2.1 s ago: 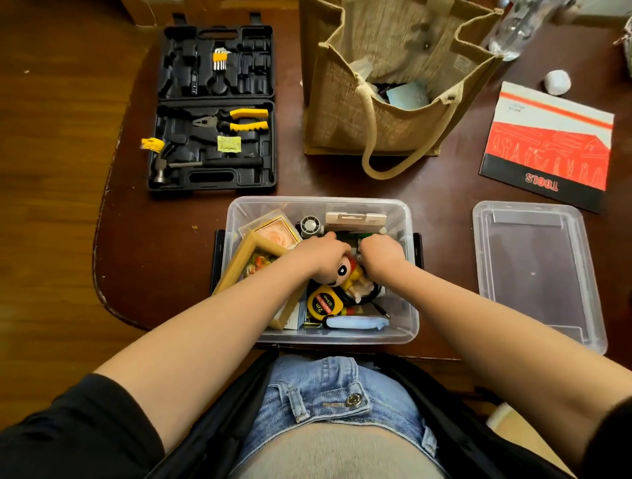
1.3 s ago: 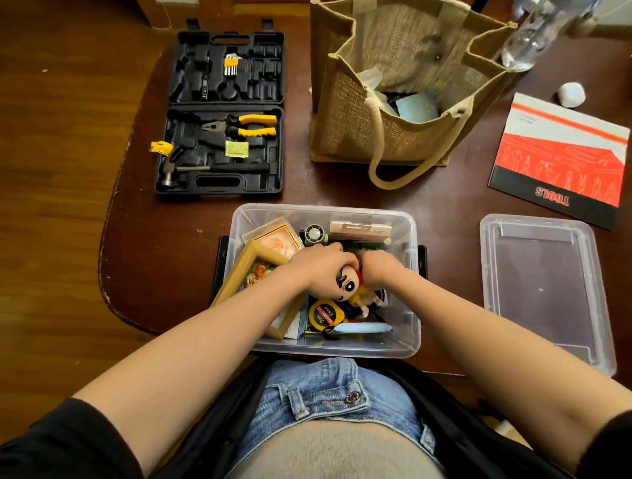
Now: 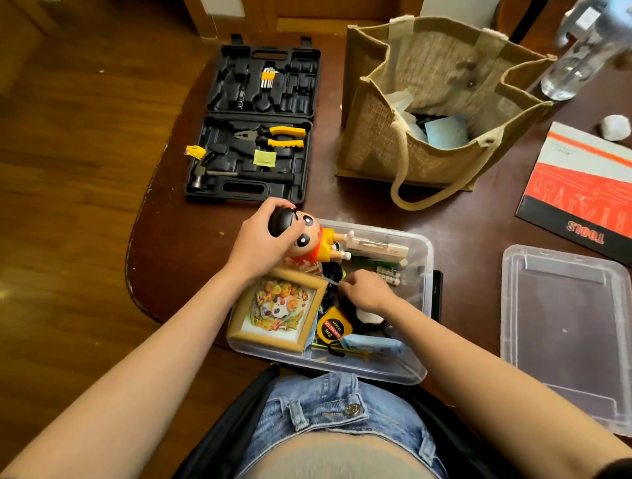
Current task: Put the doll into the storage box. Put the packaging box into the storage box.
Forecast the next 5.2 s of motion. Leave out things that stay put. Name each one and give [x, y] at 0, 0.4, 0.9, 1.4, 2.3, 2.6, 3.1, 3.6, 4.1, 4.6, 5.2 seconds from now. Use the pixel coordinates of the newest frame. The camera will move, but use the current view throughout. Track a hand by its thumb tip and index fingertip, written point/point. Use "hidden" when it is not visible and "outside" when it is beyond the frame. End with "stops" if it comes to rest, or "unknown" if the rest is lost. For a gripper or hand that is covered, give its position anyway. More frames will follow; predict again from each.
cartoon boy doll: [308, 241] [295, 238] stops
coiled black cable: [376, 315] [376, 315] [376, 315] [376, 315] [376, 315] [376, 315] [380, 327] [369, 352] [365, 343] stops
white AA battery: hidden hidden hidden [347, 285] hidden hidden [372, 299] [372, 299] [372, 295] [387, 286] hidden
white AA battery: hidden hidden [380, 292] [380, 292] [380, 292] [380, 292] [380, 292] [380, 292] [376, 290] [388, 280] hidden
left hand: [301, 221]/[295, 209] [279, 219]/[282, 215] [277, 217]/[283, 215] stops
right hand: [341, 283]/[349, 298] [333, 294]/[346, 309] [324, 303]/[332, 308] [350, 292]/[360, 296] [393, 290]/[387, 275] [376, 292]/[380, 295] [367, 317]/[377, 321] [358, 344]/[361, 349] [381, 313]/[377, 310] [380, 303]/[378, 281] [382, 294]/[374, 264]

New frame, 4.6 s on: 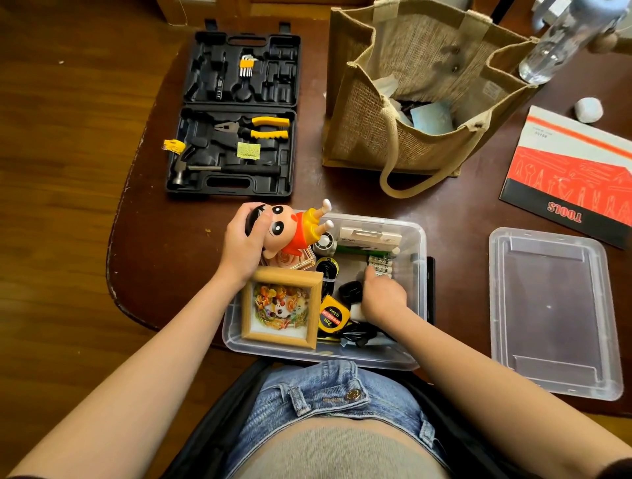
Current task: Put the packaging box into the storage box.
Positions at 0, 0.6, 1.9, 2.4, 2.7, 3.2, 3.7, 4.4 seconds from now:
cartoon boy doll: [290, 229] [290, 227] [296, 224] [288, 214] [289, 225] [276, 219] [318, 265] [350, 265]
wooden picture frame: [281, 306] [281, 306] [281, 306] [281, 306] [281, 306] [313, 297] [363, 291] [354, 293]
white AA battery: [381, 275] hidden hidden [385, 287] stops
left hand: [265, 210]/[271, 207] [265, 209]/[271, 207] [264, 209]/[274, 214] [250, 203]/[264, 209] [252, 212]/[265, 220] [237, 201]/[258, 206] [295, 234]/[298, 224] [282, 254]/[287, 246]
right hand: [375, 292]/[371, 270] [376, 283]/[366, 253] [350, 277]/[345, 270] [311, 246]/[313, 267] [302, 246]/[322, 281] [336, 274]/[328, 271] [378, 265]/[384, 268] [392, 244]/[366, 257]

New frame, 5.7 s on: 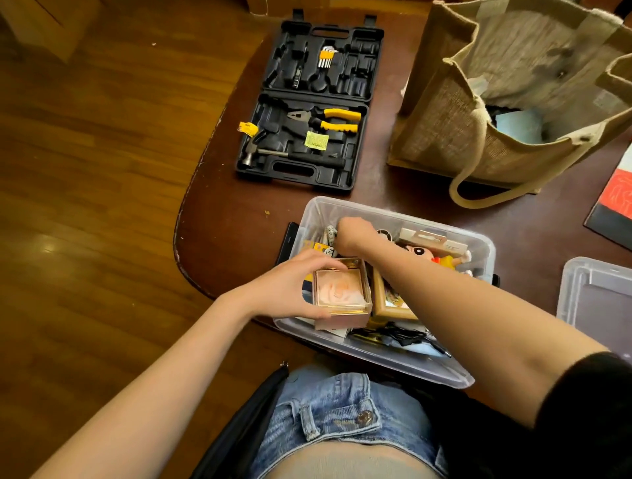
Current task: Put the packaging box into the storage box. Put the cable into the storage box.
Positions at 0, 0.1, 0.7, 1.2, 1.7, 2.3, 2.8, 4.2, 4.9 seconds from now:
cartoon boy doll: [430, 259] [430, 259] [430, 259] [430, 259] [440, 277] [407, 298] [391, 321] stops
wooden picture frame: [393, 299] [393, 299] [393, 299] [393, 299] [393, 299] [393, 299] [401, 311] [408, 303] [415, 303]
clear box with pink rose: [341, 292] [339, 292] [333, 289] [331, 282] [321, 267] stops
white AA battery: hidden hidden hidden [361, 227] [469, 243] [445, 262] [427, 256] hidden hidden
left hand: [333, 313]/[349, 266] [330, 313]/[349, 268] [324, 306]/[343, 260] [334, 293]/[346, 257] [424, 288]/[423, 244] [370, 317]/[388, 268] [443, 262]/[419, 284] [403, 270]/[391, 282] [404, 270]/[394, 288]
right hand: [339, 241]/[342, 239] [334, 248]/[335, 245] [324, 242]/[326, 247] [349, 240]/[363, 241] [465, 241]/[463, 253] [455, 266]/[458, 275] [427, 257]/[430, 272] [429, 286]/[425, 284] [351, 233]/[343, 237]

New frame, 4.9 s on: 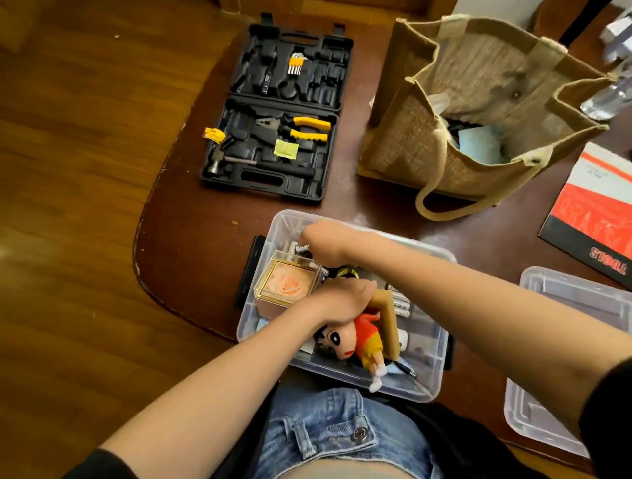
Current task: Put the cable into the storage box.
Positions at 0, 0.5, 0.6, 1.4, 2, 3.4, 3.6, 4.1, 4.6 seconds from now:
right hand: [318, 247]/[311, 250] [301, 262]/[308, 259] [299, 261]/[303, 259] [384, 251]/[381, 255] [389, 306]/[386, 300] [320, 257]/[314, 253] unknown

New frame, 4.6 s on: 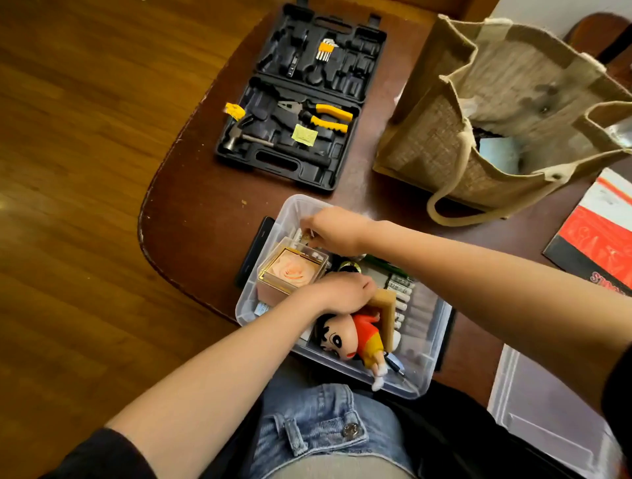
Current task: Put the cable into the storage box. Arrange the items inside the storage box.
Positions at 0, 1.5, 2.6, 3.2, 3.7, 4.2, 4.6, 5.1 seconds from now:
right hand: [312, 236]/[314, 233] [395, 303]/[388, 304] [402, 301]/[406, 308] [326, 251]/[321, 251] unknown

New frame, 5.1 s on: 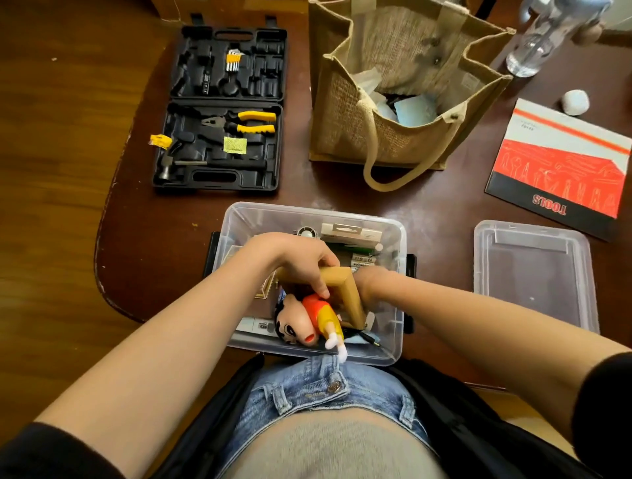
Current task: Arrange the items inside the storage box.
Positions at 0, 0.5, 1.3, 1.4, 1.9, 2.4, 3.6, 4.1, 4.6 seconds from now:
white AA battery: [254, 242] [254, 242] [254, 242] [254, 242] [254, 242] [254, 242] [254, 242] [261, 232] [269, 221]
left hand: [330, 295]/[332, 286] [333, 295]/[331, 288] [354, 265]/[329, 285] [347, 259]/[326, 281] [328, 260]/[319, 273] [333, 260]/[320, 277] unknown
right hand: [368, 310]/[362, 300] [358, 308]/[356, 304] [342, 257]/[362, 262] [335, 257]/[341, 261] [359, 303]/[353, 291] [357, 283]/[354, 287] unknown

